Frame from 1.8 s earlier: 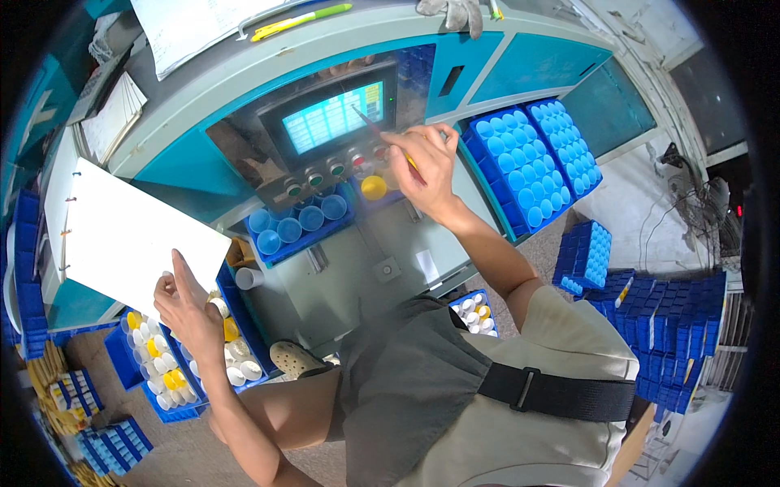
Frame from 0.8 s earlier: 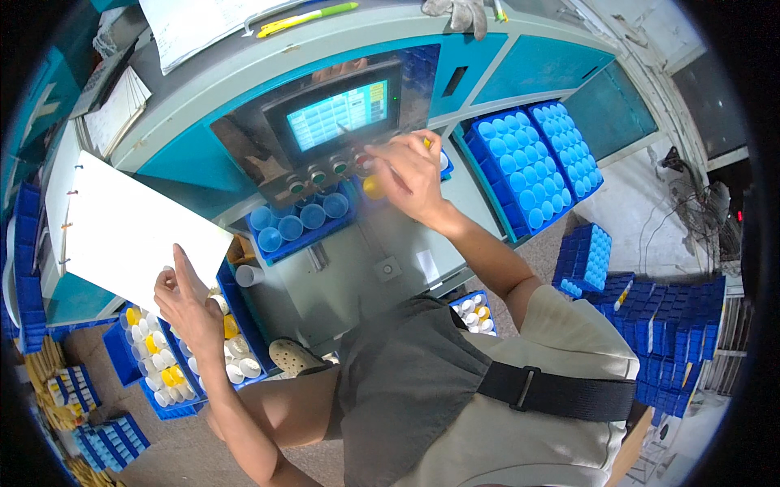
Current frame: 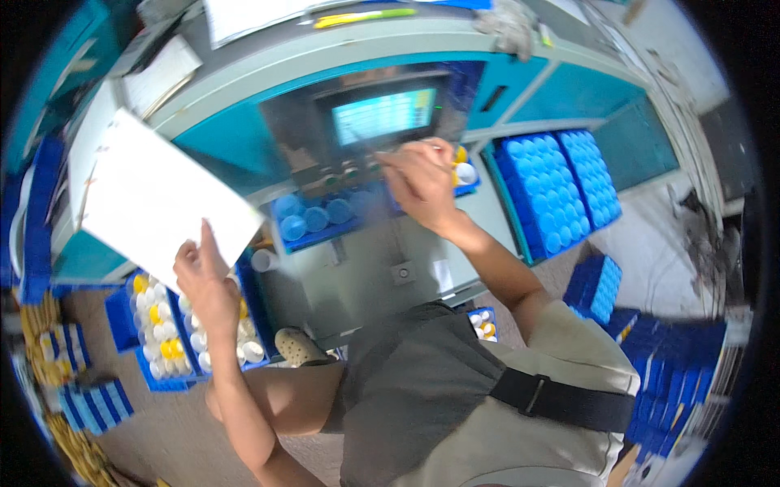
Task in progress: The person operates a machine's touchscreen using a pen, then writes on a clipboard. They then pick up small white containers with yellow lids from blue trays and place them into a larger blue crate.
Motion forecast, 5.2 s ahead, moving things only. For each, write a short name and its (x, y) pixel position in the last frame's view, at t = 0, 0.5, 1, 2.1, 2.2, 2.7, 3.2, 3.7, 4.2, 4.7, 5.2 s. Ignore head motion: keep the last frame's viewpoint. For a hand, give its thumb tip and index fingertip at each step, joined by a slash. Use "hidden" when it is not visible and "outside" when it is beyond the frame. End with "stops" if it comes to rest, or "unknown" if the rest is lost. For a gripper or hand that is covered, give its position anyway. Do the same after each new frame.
red pen: (389, 169) (401, 163) (428, 148) (421, 164) (418, 163) (441, 144) (427, 158) (435, 162) (449, 150) (446, 156) (448, 159)
right hand: (391, 169)/(383, 155) (403, 170)/(399, 157) (432, 152)/(426, 140) (426, 167)/(420, 156) (422, 167)/(414, 156) (446, 147)/(440, 137) (433, 160)/(425, 150) (437, 165)/(434, 155) (449, 153)/(447, 140) (449, 158)/(445, 147) (448, 161)/(445, 149)

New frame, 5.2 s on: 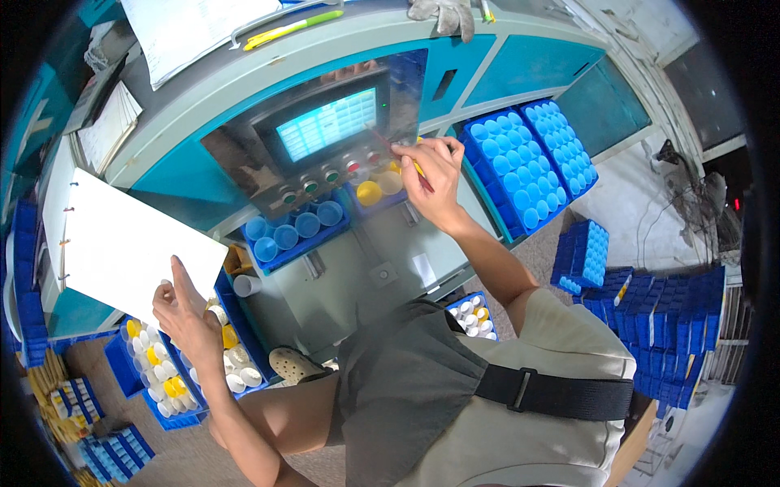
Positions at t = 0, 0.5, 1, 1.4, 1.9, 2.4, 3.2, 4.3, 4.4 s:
red pen: (401, 157) (387, 153) (371, 156) (357, 166) (363, 173) (348, 179) (362, 154) (376, 168) (377, 166)
left hand: (195, 316)/(178, 261) (196, 318)/(178, 262) (195, 319)/(178, 262) (196, 316)/(176, 262) (195, 318)/(178, 262) (200, 319)/(180, 281) (196, 322)/(179, 270) stops
right hand: (402, 160)/(396, 148) (391, 156)/(383, 147) (378, 159)/(369, 148) (362, 171)/(355, 161) (366, 177)/(360, 167) (357, 185)/(346, 176) (367, 164)/(360, 148) (381, 169)/(373, 162) (382, 168)/(374, 161)

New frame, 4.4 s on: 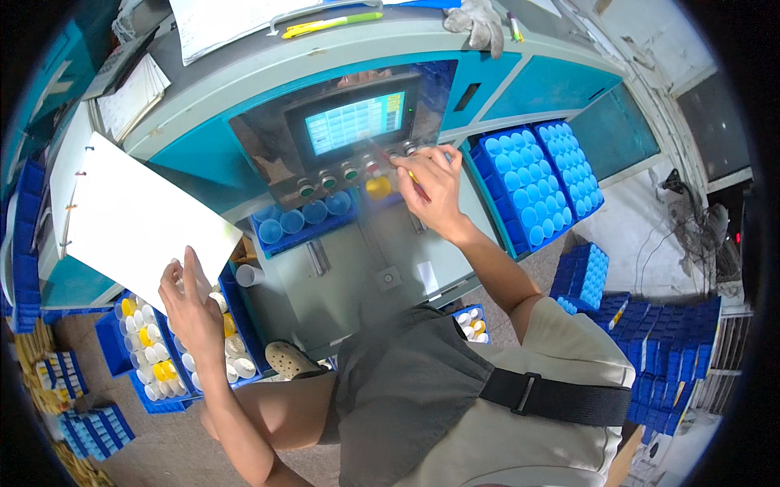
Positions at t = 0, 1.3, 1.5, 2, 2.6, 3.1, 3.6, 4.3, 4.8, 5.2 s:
red pen: (399, 168) (396, 171) (380, 172) (382, 171) (401, 147) (406, 166) (416, 145) (416, 161) (382, 150) (391, 171)
right hand: (404, 171)/(396, 163) (399, 174)/(391, 166) (385, 175)/(380, 167) (386, 174)/(381, 166) (404, 154)/(400, 142) (408, 170)/(403, 162) (420, 151)/(414, 140) (418, 165)/(415, 155) (386, 159)/(383, 149) (392, 170)/(388, 163)

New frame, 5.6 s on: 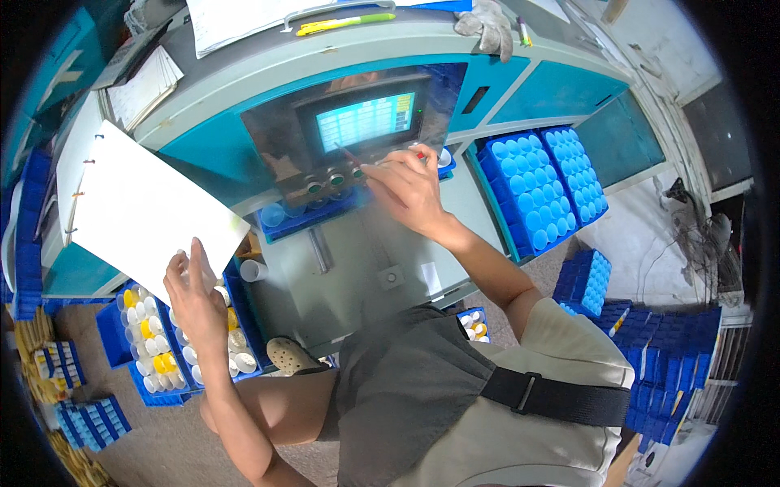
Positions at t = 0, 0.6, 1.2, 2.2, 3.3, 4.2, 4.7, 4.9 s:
red pen: (369, 174) (384, 170) (408, 157) (386, 171) (418, 157) (434, 142) (431, 156) (423, 159)
right hand: (372, 182)/(368, 170) (384, 183)/(378, 165) (408, 160)/(403, 148) (392, 176)/(385, 167) (416, 160)/(413, 150) (433, 150)/(430, 139) (431, 158)/(427, 148) (425, 161)/(421, 151)

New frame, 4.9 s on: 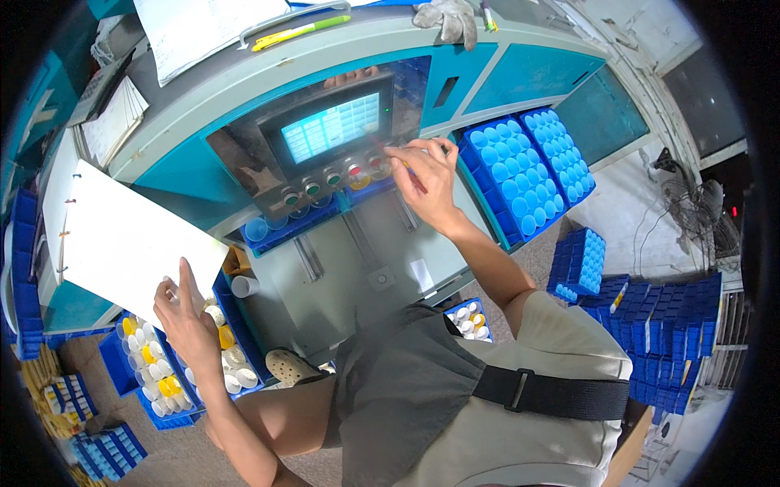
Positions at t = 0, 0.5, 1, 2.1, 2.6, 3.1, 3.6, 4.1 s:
red pen: (394, 159) (403, 161) (375, 171) (401, 155) (401, 161) (385, 162) (375, 161) (367, 165)
right hand: (397, 161)/(391, 152) (403, 162)/(400, 154) (379, 174)/(373, 165) (400, 158)/(395, 148) (403, 162)/(399, 154) (385, 165)/(382, 155) (376, 162)/(371, 154) (370, 170)/(362, 160)

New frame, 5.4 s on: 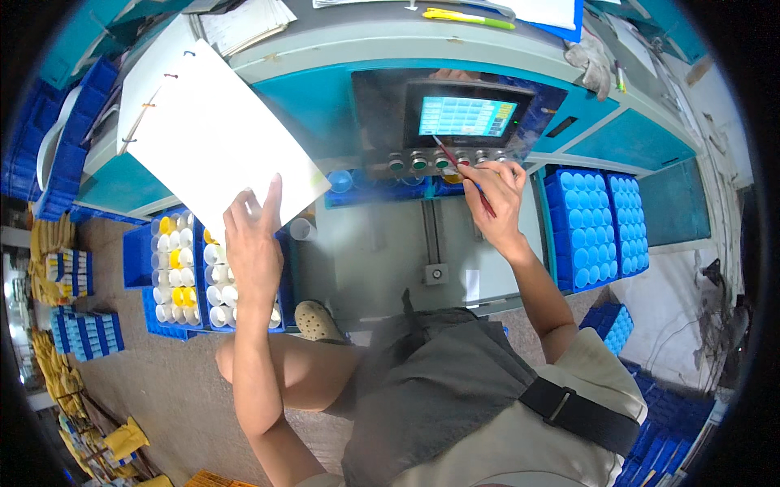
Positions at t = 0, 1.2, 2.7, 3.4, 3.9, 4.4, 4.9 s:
red pen: (464, 174) (489, 173) (488, 176) (500, 169) (513, 174) (489, 169) (467, 164)
right hand: (466, 180)/(463, 168) (487, 176)/(486, 167) (489, 179)/(489, 169) (498, 171)/(500, 160) (512, 176)/(513, 167) (488, 175)/(488, 161) (467, 172)/(467, 157)

